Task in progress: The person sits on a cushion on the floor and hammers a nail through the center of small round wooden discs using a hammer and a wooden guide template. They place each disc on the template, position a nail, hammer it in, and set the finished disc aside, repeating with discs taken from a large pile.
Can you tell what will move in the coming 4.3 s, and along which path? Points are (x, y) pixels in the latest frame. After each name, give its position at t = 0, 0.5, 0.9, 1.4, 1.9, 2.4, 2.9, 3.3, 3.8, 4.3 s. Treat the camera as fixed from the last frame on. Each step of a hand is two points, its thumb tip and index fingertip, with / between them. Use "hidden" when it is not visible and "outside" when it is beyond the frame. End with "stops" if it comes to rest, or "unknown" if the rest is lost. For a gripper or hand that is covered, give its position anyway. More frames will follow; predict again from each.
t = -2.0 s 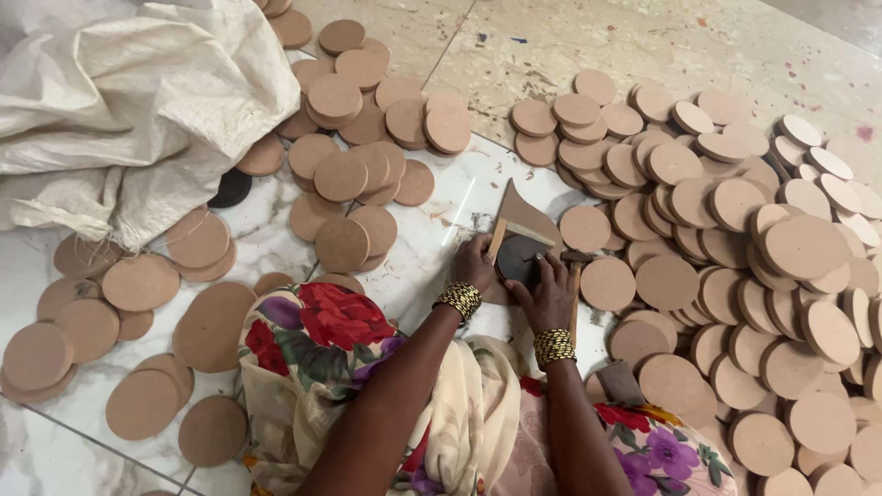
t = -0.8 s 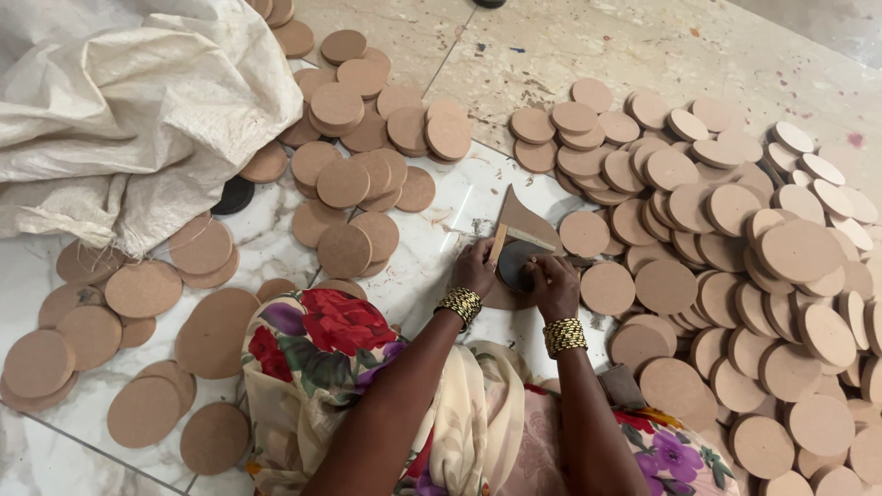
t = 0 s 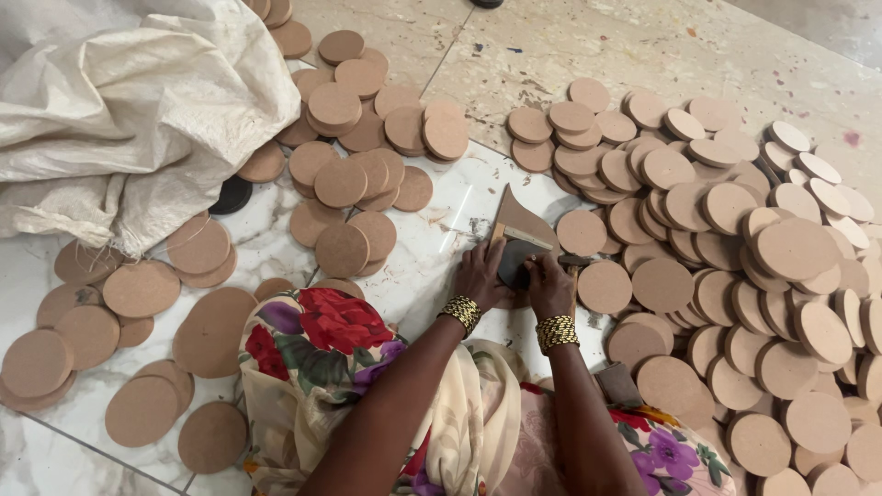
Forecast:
small wooden-handled hammer: (572, 282) (572, 282) (572, 282) (572, 282) (572, 282) (574, 281) (573, 251) (557, 255) (548, 265) (545, 254)
left hand: (510, 293)/(501, 233) (494, 248)/(490, 229) (494, 258)/(491, 230) (524, 262)/(525, 246) (530, 257)/(525, 253) stops
right hand: (530, 261)/(533, 258) (531, 285)/(551, 264) (523, 291)/(552, 260) (522, 287)/(543, 259) (523, 288)/(543, 260) (557, 301)/(586, 285) (566, 281)/(565, 273) (565, 286)/(575, 271) (554, 294)/(565, 274) (556, 293)/(566, 269)

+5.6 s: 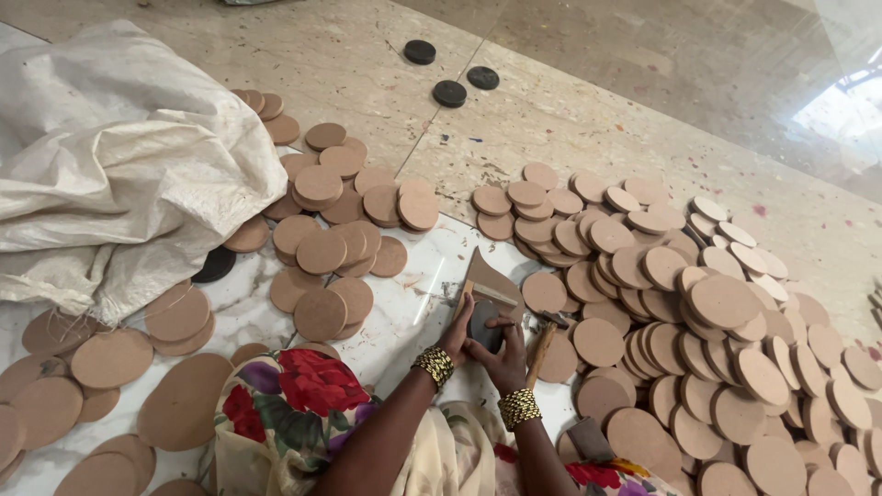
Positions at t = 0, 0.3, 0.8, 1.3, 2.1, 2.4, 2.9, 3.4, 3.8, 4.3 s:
black round template disc: (485, 325) (494, 327) (528, 348) (450, 314) stops
round brown wooden disc: hidden hidden (476, 318) (500, 326) (544, 358) stops
round brown wooden disc: (386, 256) (386, 256) (386, 256) (386, 256) (386, 256) (386, 256) (386, 257) (403, 256) (456, 285) (439, 290)
left hand: (466, 292)/(494, 303) (475, 286)/(491, 291) (442, 282)/(491, 300) (467, 292)/(478, 307) (439, 287)/(442, 287) (405, 283)/(406, 279) (384, 275)/(378, 271) (392, 271)/(402, 270) (443, 280)/(443, 293) (429, 286)/(432, 295)
right hand: (470, 343)/(490, 326) (479, 347)/(502, 331) (534, 335)/(551, 325) (524, 331)/(522, 333) (565, 328)/(568, 320) (507, 299)/(505, 296) (390, 257)/(398, 227) (400, 254)/(406, 261) (519, 311)/(520, 305) (539, 354)/(552, 346)

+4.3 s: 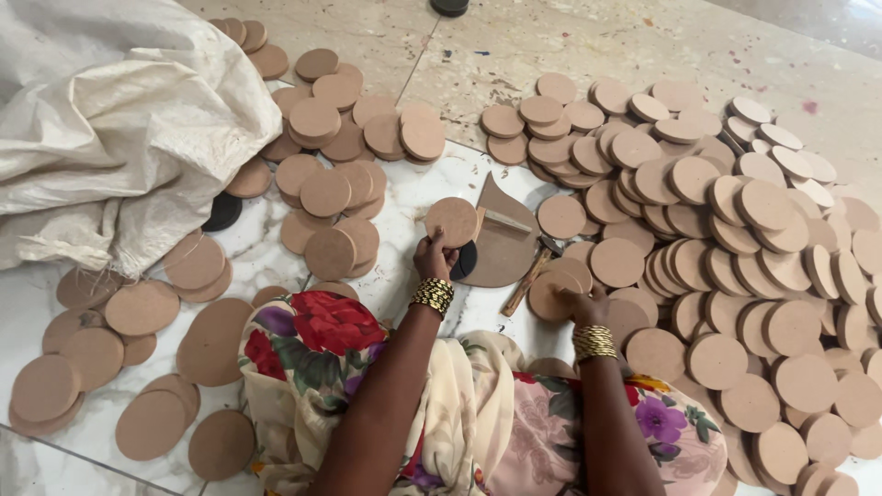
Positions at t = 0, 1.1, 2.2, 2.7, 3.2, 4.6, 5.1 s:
black round template disc: (458, 258) (535, 258) (531, 256) (519, 259) (513, 257) (498, 255) (511, 248)
round brown wooden disc: (451, 222) (457, 210) (488, 263) stops
left hand: (439, 218)/(444, 228) (448, 216)/(451, 220) (466, 261)/(456, 248) (482, 242)/(479, 230) (510, 249)/(508, 245) (473, 232)/(472, 231) (492, 238)/(492, 240)
right hand: (557, 279)/(571, 270) (550, 271)/(559, 256) (547, 269)/(556, 256) (534, 274)/(543, 258) (528, 272)/(538, 253) (508, 266)/(513, 259) (512, 255)/(520, 239)

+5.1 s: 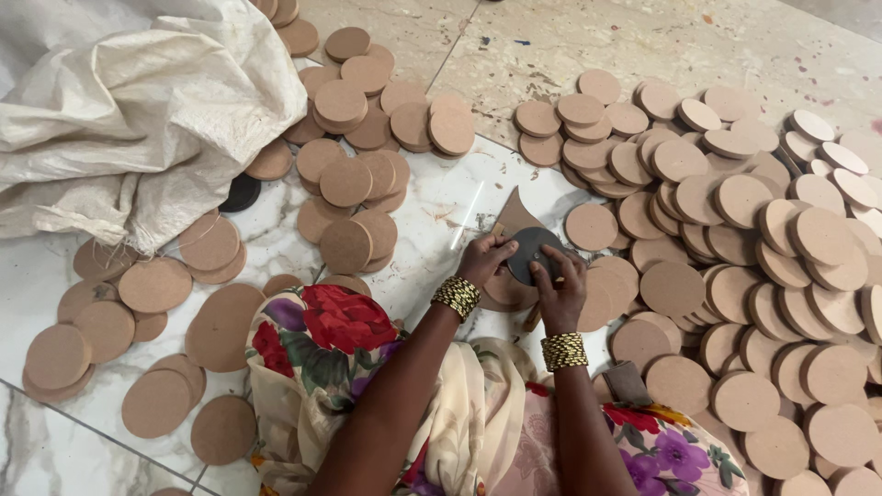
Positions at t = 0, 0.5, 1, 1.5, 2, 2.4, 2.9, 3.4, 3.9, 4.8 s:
black round template disc: (535, 256) (520, 274) (508, 274) (509, 267) stops
left hand: (515, 243)/(514, 244) (507, 265)/(498, 263) (483, 249)/(482, 241) (479, 256)/(484, 241) stops
right hand: (535, 265)/(546, 248) (523, 280)/(530, 270) (513, 278)/(517, 271) (495, 290)/(531, 251) (496, 296)/(529, 254) (496, 292)/(529, 256) (558, 297)/(579, 280) (578, 292)/(627, 293) (592, 285)/(611, 286) (595, 299)/(600, 295)

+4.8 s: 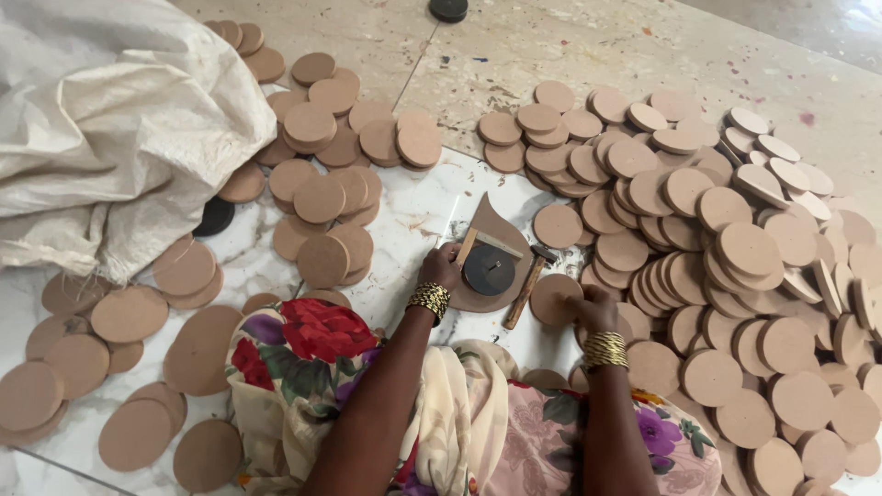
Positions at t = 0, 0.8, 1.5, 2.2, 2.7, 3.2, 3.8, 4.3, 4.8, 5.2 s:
small wooden-handled hammer: (525, 289) (525, 289) (525, 289) (525, 289) (548, 285) (550, 281) (550, 281) (550, 286) (540, 276) (532, 273)
round brown wooden disc: (555, 299) (574, 302) (550, 345) hidden hidden hidden hidden hidden hidden hidden
left hand: (460, 262)/(461, 247) (467, 266)/(466, 246) (468, 265)/(468, 249) (467, 265)/(467, 248) (464, 250)/(470, 236) (463, 264)/(467, 249) (502, 274)/(500, 266) (504, 275)/(501, 270) (503, 274)/(501, 269) (497, 261)/(496, 257)
right hand: (568, 295)/(573, 290) (493, 307)/(524, 256) (546, 333)/(550, 320) (541, 294)/(554, 278) (538, 299)/(569, 279) (496, 307)/(521, 265) (512, 296)/(526, 265) (538, 291)/(533, 305) (538, 295)/(543, 301) (521, 288)/(517, 290)

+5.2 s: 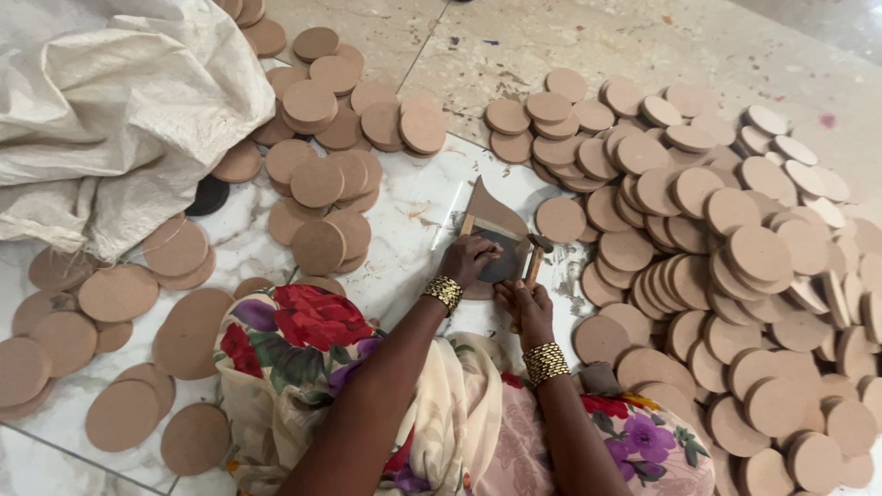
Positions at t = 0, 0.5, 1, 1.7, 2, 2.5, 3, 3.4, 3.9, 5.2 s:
small wooden-handled hammer: (533, 269) (527, 265) (528, 266) (522, 269) (523, 262) (513, 266) (517, 266) (572, 283) (566, 290) (566, 290)
left hand: (498, 254)/(497, 250) (499, 256)/(496, 251) (499, 257)/(497, 251) (500, 255)/(495, 251) (500, 255)/(496, 250) (499, 256)/(493, 251) (498, 252)/(496, 249) (491, 246)/(495, 231) (458, 230)/(459, 227) (469, 226)/(509, 254)
right hand: (521, 283)/(517, 285) (531, 287)/(543, 277) (537, 289)/(537, 276) (526, 290)/(525, 276) (529, 283)/(534, 265) (521, 284)/(528, 263) (525, 285)/(533, 263) (570, 286)/(570, 285) (476, 277)/(496, 247) (517, 272)/(509, 265)

